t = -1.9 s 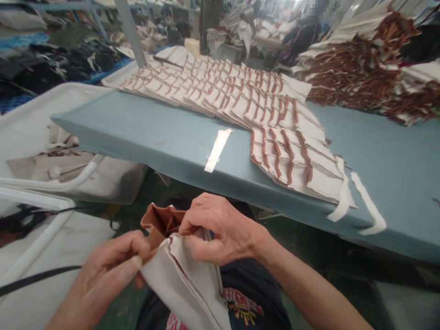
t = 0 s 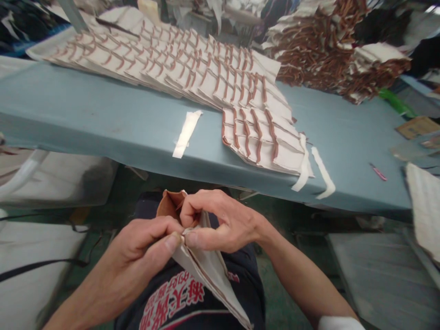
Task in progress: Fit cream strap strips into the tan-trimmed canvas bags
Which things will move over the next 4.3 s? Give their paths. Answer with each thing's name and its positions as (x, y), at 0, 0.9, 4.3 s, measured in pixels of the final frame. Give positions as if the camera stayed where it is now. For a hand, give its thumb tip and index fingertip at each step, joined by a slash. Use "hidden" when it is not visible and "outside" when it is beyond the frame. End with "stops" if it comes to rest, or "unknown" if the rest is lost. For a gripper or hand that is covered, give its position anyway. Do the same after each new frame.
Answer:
tan-trimmed canvas bag: (201, 258) (201, 263) (184, 195)
left hand: (182, 234)/(176, 264) (180, 241)/(183, 259) (174, 188)/(173, 201)
right hand: (181, 245)/(194, 232) (177, 252)/(191, 236) (190, 185)/(192, 185)

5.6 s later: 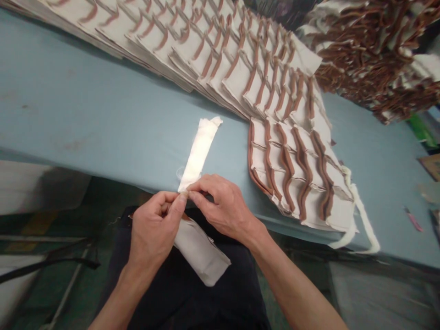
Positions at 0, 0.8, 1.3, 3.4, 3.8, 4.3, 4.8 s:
tan-trimmed canvas bag: (196, 246) (180, 257) (172, 247) outside outside outside hidden
cream strap strip: (199, 154) (199, 155) (202, 153) (344, 306) (275, 315) (234, 320) outside
left hand: (185, 195)/(185, 207) (181, 204)/(185, 192) (179, 194)/(185, 195) unknown
right hand: (189, 192)/(187, 197) (195, 179)/(197, 186) (235, 97)/(236, 109) unknown

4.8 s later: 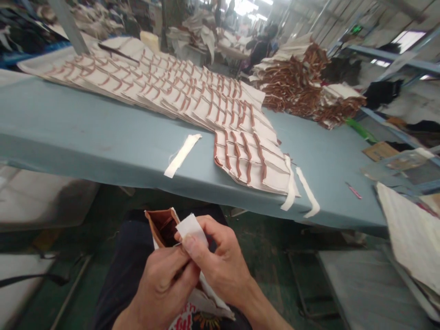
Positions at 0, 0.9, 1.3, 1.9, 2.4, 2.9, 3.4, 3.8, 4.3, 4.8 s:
tan-trimmed canvas bag: (168, 234) (182, 264) (186, 262) (178, 268) (166, 267) (150, 281) (165, 280) (168, 272) (168, 267) (166, 260)
cream strap strip: (192, 231) (197, 237) (204, 264) (191, 258) (185, 268) (171, 282) (184, 270) (184, 265) (184, 259) (185, 256)
left hand: (193, 251)/(198, 279) (176, 245)/(178, 242) (193, 253)/(186, 265) (171, 237)/(181, 256) (153, 251)/(166, 238) (138, 308)/(137, 327) (164, 265)/(161, 294) (168, 255)/(158, 292) (168, 254)/(155, 291) (169, 263)/(173, 276)
right hand: (182, 240)/(180, 246) (190, 242)/(196, 257) (202, 252)/(196, 279) (179, 245)/(189, 252) (175, 264)/(183, 270) (163, 271)/(171, 281) (170, 276)/(186, 279) (170, 271)/(187, 279) (175, 262)/(188, 272) (172, 259)/(188, 267)

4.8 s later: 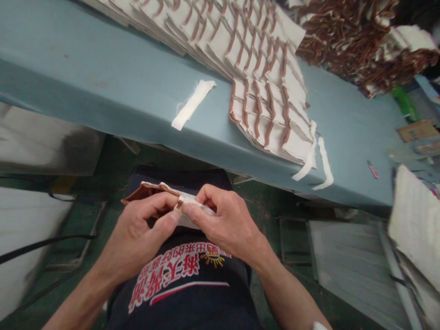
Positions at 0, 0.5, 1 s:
tan-trimmed canvas bag: (176, 206) (173, 201) (165, 203)
cream strap strip: (195, 205) (193, 204) (192, 230)
right hand: (181, 206)/(198, 215) (179, 205)/(195, 210) (168, 208)/(192, 223)

